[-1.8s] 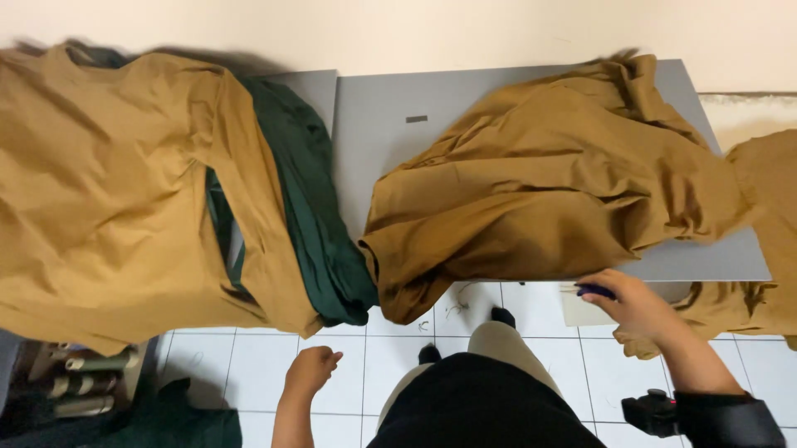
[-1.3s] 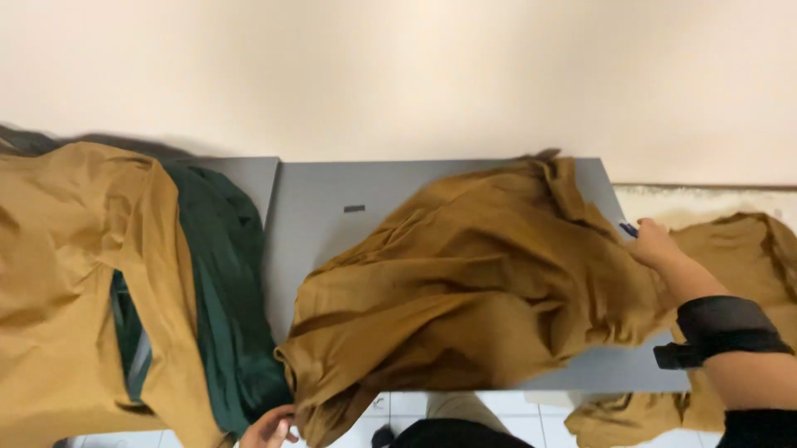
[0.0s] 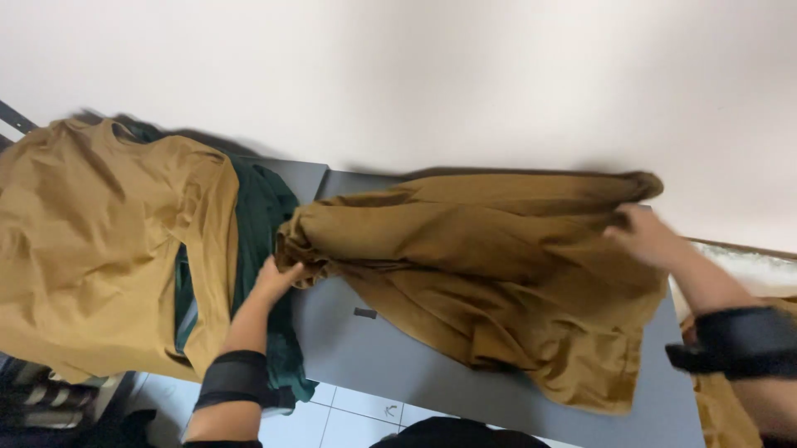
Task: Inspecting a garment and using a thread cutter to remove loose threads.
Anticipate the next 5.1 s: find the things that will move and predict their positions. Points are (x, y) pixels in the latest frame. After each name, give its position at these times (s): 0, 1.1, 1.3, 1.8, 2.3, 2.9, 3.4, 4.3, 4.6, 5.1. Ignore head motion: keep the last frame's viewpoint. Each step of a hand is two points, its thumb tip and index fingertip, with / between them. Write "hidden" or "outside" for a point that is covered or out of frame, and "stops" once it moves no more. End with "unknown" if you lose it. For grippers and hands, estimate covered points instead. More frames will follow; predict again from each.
mustard-brown long-sleeved shirt: (498, 261) (480, 299) (470, 311) (451, 349) (499, 328) (537, 361) (420, 339) (437, 303) (453, 309) (440, 303)
left hand: (302, 265)/(279, 250) (331, 349)/(344, 328) (332, 358)/(347, 329) (338, 407)/(351, 392) (502, 273)/(506, 243) (515, 234)/(520, 218) (329, 298)/(316, 265) (362, 313)/(367, 300) (399, 253)/(403, 228) (314, 283)/(324, 271)
right hand: (604, 235)/(615, 217) (477, 312)/(468, 302) (403, 350)/(395, 336) (448, 383)/(448, 373) (562, 413)/(557, 397) outside/(667, 446) (569, 343)/(572, 333) (649, 325)/(642, 312) (570, 291)/(559, 273) (619, 390)/(612, 379)

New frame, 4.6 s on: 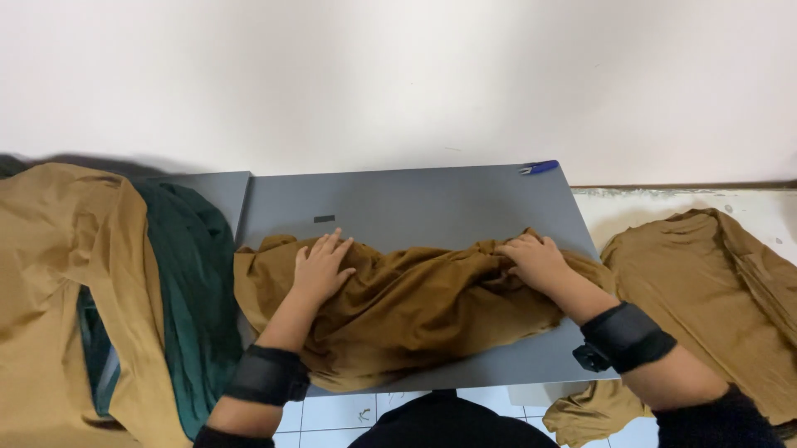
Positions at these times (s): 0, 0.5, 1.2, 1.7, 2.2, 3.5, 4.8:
mustard-brown long-sleeved shirt: (417, 305) (405, 304) (400, 302) (399, 304) (394, 305) (401, 298) (392, 308)
left hand: (349, 265)/(348, 239) (264, 318)/(273, 302) (278, 323)/(278, 325) (291, 321)/(289, 321) (282, 326)/(281, 326) (269, 322)/(269, 323) (489, 347)/(485, 337)
right hand: (514, 263)/(501, 248) (574, 337)/(566, 330) (499, 337)/(493, 323) (458, 287)/(470, 283) (549, 348)/(552, 344) (505, 315)/(507, 304) (533, 368)/(531, 363)

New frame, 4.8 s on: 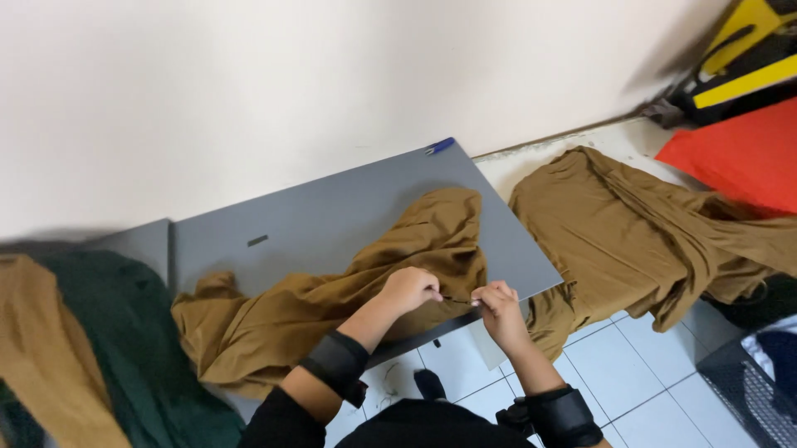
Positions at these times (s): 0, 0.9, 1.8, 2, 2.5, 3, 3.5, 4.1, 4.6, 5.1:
mustard-brown long-sleeved shirt: (342, 299) (353, 296) (359, 289) (369, 301) (378, 287) (379, 288) (365, 286) (351, 302) stops
left hand: (439, 300)/(433, 294) (438, 300)/(437, 295) (406, 242)/(403, 243) (428, 269)/(422, 258) (399, 317)/(396, 308) (350, 315)/(355, 307) (286, 306)/(276, 299) (224, 329)/(223, 325) (426, 293)/(423, 289) (406, 292)/(405, 292)
right hand: (480, 303)/(477, 299) (457, 306)/(450, 300) (477, 319)/(466, 317) (483, 311)/(466, 308) (444, 291)/(437, 283) (496, 261)/(497, 258) (466, 285)/(464, 280) (469, 306)/(458, 303) (443, 302)/(439, 295) (449, 298)/(444, 296)

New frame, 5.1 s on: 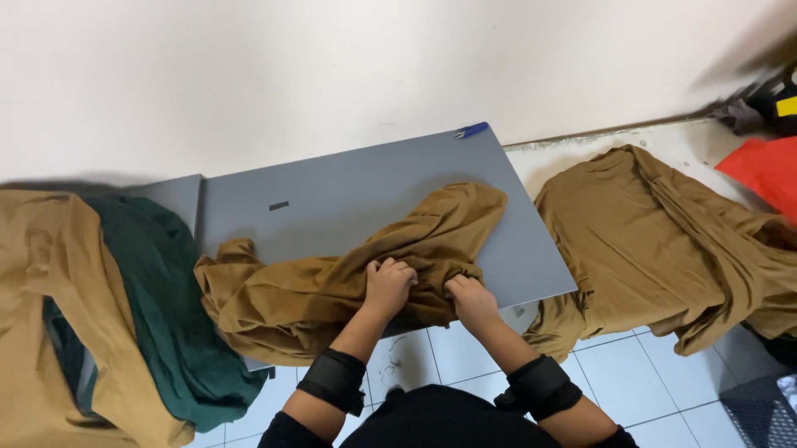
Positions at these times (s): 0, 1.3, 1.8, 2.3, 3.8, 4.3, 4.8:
mustard-brown long-sleeved shirt: (355, 280) (352, 269) (357, 272) (360, 264) (385, 271) (382, 269) (367, 259)
left hand: (413, 279)/(412, 279) (407, 237)/(403, 236) (404, 267)/(395, 257) (384, 287)/(385, 280) (414, 279)/(411, 278) (418, 311)/(403, 277) (403, 298)/(392, 260)
right hand: (455, 293)/(450, 289) (458, 258)/(455, 250) (433, 283)/(423, 270) (422, 283)/(419, 270) (449, 303)/(451, 295) (496, 282)/(495, 276) (463, 298)/(451, 286)

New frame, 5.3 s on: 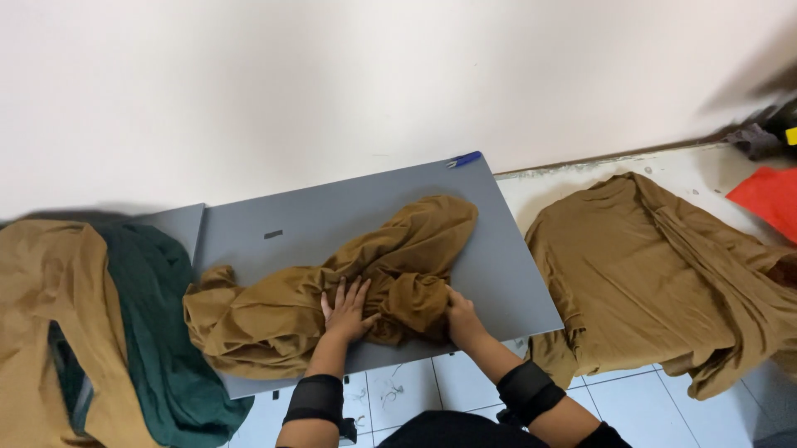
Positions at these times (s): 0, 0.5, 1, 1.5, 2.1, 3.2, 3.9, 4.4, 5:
mustard-brown long-sleeved shirt: (342, 280) (335, 272) (338, 282) (346, 294) (345, 282) (357, 290) (359, 289) (345, 293) (347, 295)
left hand: (380, 317)/(367, 281) (375, 307)/(363, 276) (369, 313)/(358, 282) (476, 315)/(471, 308) (453, 295)/(448, 292) (520, 306)/(517, 275) (515, 310)/(503, 274) (518, 314)/(503, 277) (517, 316)/(511, 279)
right hand: (442, 308)/(436, 292) (547, 265)/(540, 264) (512, 308)/(519, 296) (491, 311)/(495, 308) (497, 294)/(494, 286) (538, 306)/(540, 296) (560, 305)/(564, 286) (576, 293)/(584, 276) (590, 292)/(601, 268)

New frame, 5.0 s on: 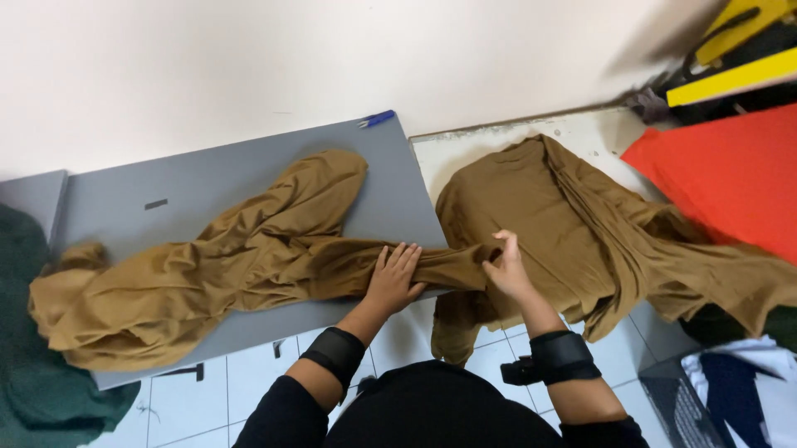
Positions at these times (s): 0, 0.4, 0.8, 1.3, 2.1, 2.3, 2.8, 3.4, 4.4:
mustard-brown long-sleeved shirt: (243, 268) (241, 261) (251, 271) (251, 271) (169, 257) (182, 184) (200, 209) (205, 244) (244, 273)
left hand: (422, 283)/(418, 247) (419, 277)/(413, 256) (440, 313)/(446, 283) (155, 342)/(138, 306) (0, 280)/(18, 266) (11, 180)/outside (129, 338)/(113, 280) outside (21, 322)/(12, 326)
right hand: (488, 258)/(497, 235) (484, 235)/(481, 234) (498, 272)/(478, 256) (443, 292)/(426, 250) (452, 120)/(429, 135) (324, 37)/(325, 4) (311, 248)/(326, 221) (388, 149)/(402, 149) (359, 242)/(360, 241)

